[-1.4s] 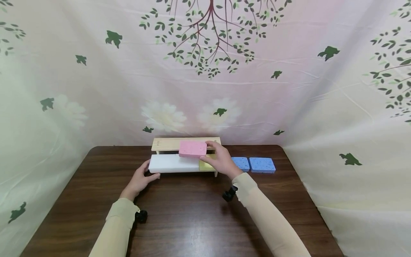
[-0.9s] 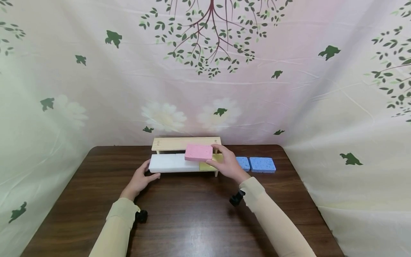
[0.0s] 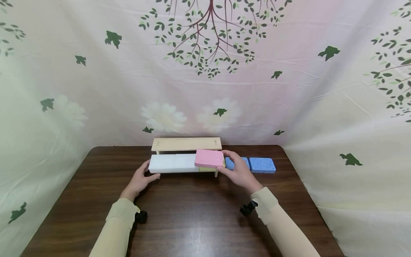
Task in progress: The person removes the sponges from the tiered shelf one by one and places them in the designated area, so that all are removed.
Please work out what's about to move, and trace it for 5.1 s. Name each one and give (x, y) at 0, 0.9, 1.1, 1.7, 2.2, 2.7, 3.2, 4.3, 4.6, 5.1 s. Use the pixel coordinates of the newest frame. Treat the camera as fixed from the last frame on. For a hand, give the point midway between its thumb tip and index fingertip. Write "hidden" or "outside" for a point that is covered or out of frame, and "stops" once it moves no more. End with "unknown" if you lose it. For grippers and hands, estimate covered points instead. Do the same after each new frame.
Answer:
pink sponge: (209, 158) (223, 169) (226, 170) (232, 175) (237, 179) (239, 182) stops
right hand: (222, 160) (235, 171) (239, 173) (245, 177) (251, 181) stops

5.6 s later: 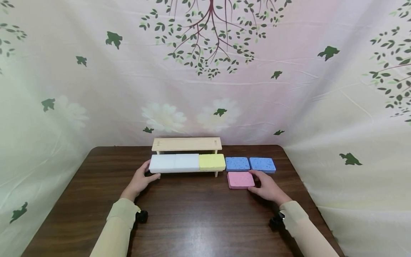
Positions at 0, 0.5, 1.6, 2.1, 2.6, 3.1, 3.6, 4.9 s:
yellow sponge: (212, 162) (212, 162) (212, 162) (212, 162) (212, 162) (212, 162) (212, 162) (220, 166)
right hand: (253, 180) (253, 181) (230, 165) (225, 163) (222, 161) (222, 161) (222, 162) (230, 166)

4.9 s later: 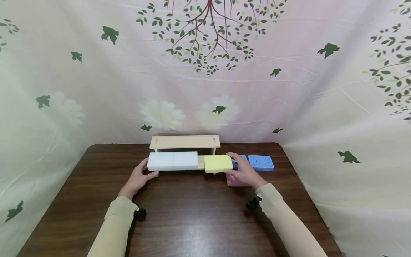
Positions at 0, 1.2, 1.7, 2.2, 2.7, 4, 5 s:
yellow sponge: (218, 163) (234, 169) (241, 172) (249, 173) (256, 173) (268, 176) (267, 178)
right hand: (229, 163) (244, 169) (252, 172) (261, 173) (269, 174) (281, 178) (280, 179)

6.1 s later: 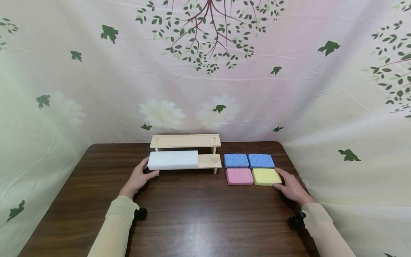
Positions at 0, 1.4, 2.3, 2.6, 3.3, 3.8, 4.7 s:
right hand: (279, 178) (257, 163) (210, 166) (205, 165) (199, 159) stops

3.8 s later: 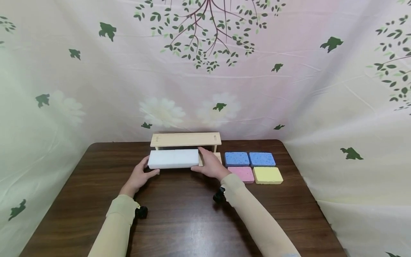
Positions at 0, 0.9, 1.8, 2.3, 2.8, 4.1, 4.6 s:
white sponge: (186, 158) (187, 158) (191, 161) (194, 163) (199, 166) (218, 179) (224, 184)
right hand: (197, 158) (198, 158) (202, 161) (205, 163) (210, 166) (229, 181) (235, 186)

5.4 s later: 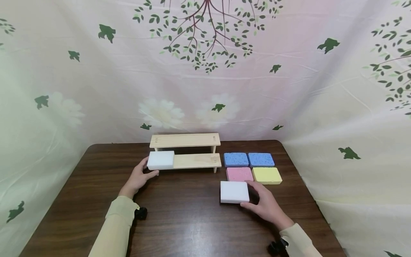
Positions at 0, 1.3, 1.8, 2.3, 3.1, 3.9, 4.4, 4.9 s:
white sponge: (234, 192) (243, 196) (245, 196) stops
right hand: (246, 194) (256, 197) (257, 195) (257, 195) (259, 193) (220, 177) (197, 172) (183, 168)

